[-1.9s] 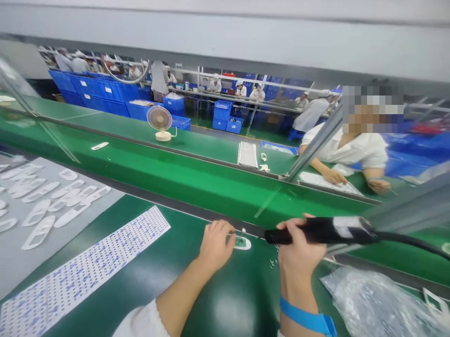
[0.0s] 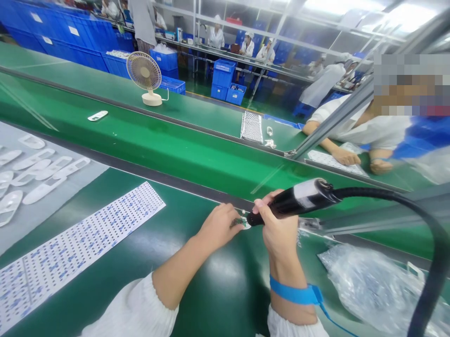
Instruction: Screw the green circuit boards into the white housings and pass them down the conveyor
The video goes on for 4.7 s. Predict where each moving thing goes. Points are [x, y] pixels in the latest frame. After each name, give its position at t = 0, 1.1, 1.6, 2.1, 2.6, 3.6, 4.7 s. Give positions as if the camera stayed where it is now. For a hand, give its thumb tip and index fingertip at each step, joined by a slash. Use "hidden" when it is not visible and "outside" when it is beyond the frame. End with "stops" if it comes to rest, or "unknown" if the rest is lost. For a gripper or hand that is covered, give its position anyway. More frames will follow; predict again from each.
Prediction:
black electric screwdriver: [294, 200] [359, 237] [358, 233] [333, 218] [334, 217] [334, 219] [361, 230]
white housing with green circuit board: [242, 222] [267, 207] [272, 171] [288, 176] stops
left hand: [242, 225]/[240, 222] [242, 200]/[239, 192] [254, 169]/[249, 164] [254, 223]/[255, 226] [256, 231]/[261, 227] [253, 227]/[256, 230] [256, 235]/[261, 234]
right hand: [256, 198]/[269, 199] [362, 221]/[328, 210] [354, 211]/[335, 212] [317, 202]/[315, 208] [318, 203]/[314, 206] [327, 205]/[319, 205] [363, 218]/[342, 212]

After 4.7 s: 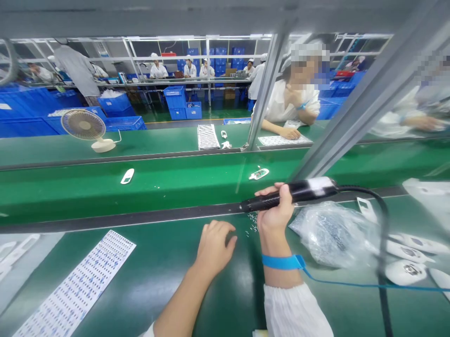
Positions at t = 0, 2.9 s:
black electric screwdriver: [290, 195] [249, 197]
left hand: [232, 236]/[235, 233] [169, 233]/[180, 239]
right hand: [285, 185]/[276, 186] [224, 197]/[235, 188]

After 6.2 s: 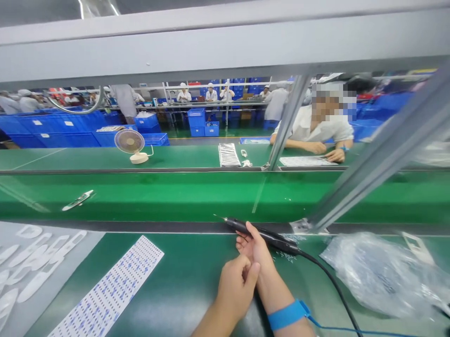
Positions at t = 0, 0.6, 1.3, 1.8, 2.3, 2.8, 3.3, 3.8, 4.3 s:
black electric screwdriver: hidden [261, 236] [262, 237] [264, 237] [259, 242] [258, 236] [265, 238] [332, 225] [278, 219]
white housing with green circuit board: [78, 200] [78, 200] [78, 200] [78, 200] [78, 200] [117, 198] [136, 192] [230, 260] [232, 251]
left hand: [256, 262]/[248, 278] [255, 262]/[247, 279] [255, 262]/[247, 279] [255, 263]/[248, 278] [242, 265]/[239, 275] [127, 195]/[123, 199] [145, 193]/[141, 193] [230, 242]/[227, 241] [242, 252]/[238, 248]

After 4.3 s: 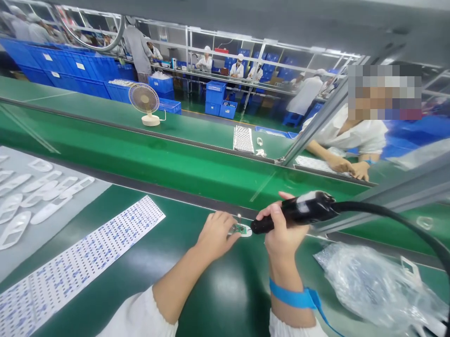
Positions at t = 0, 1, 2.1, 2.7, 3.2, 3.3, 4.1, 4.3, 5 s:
black electric screwdriver: [295, 212] [282, 207] [332, 216] [319, 219] [333, 222] [334, 222] [328, 221] [331, 221] [329, 217]
white housing with green circuit board: [240, 229] [236, 228] [251, 229] [245, 172] [310, 181] stops
left hand: [239, 232]/[237, 227] [239, 234]/[238, 228] [237, 233]/[238, 228] [235, 171]/[232, 170] [255, 221]/[254, 221] [263, 243]/[263, 239] [259, 240]/[260, 242] [259, 241]/[259, 240] [263, 260]/[262, 269]
right hand: [273, 202]/[281, 194] [258, 201]/[265, 196] [314, 205]/[310, 200] [307, 208]/[303, 203] [319, 210]/[314, 204] [324, 212]/[317, 205] [324, 212]/[316, 204] [329, 212]/[319, 205] [346, 210]/[303, 202]

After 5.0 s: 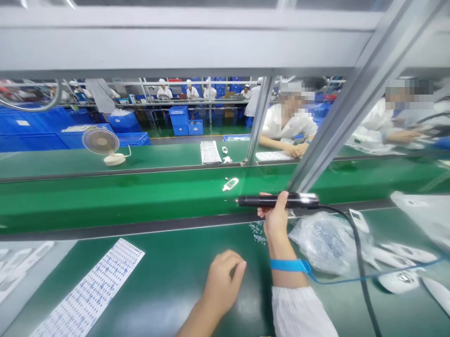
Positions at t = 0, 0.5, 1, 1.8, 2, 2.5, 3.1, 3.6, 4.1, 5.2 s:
black electric screwdriver: [278, 200] [231, 228] [236, 223] stops
left hand: [242, 259]/[246, 268] [235, 251]/[230, 272] unknown
right hand: [284, 191]/[260, 194] [218, 219]/[220, 226] [224, 211]/[224, 224] [222, 210]/[222, 222] [223, 209]/[222, 222] [223, 209]/[222, 221] [223, 209]/[222, 221] [222, 210]/[221, 220] [218, 211]/[221, 221] [222, 209]/[222, 221]

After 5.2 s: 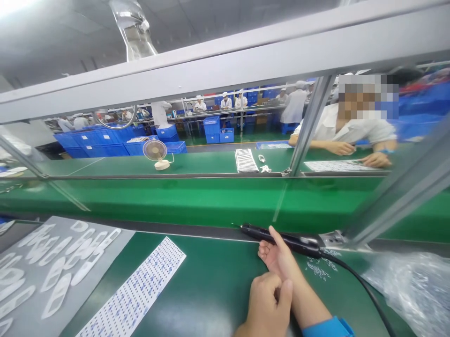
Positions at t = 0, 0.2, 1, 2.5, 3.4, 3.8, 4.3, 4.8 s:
left hand: [285, 279]/[276, 299] [285, 279]/[276, 299] [287, 282]/[279, 301] [260, 256]/[263, 253] [267, 262]/[273, 267] [267, 265]/[272, 269] [269, 267]/[274, 270] [270, 268]/[276, 276]

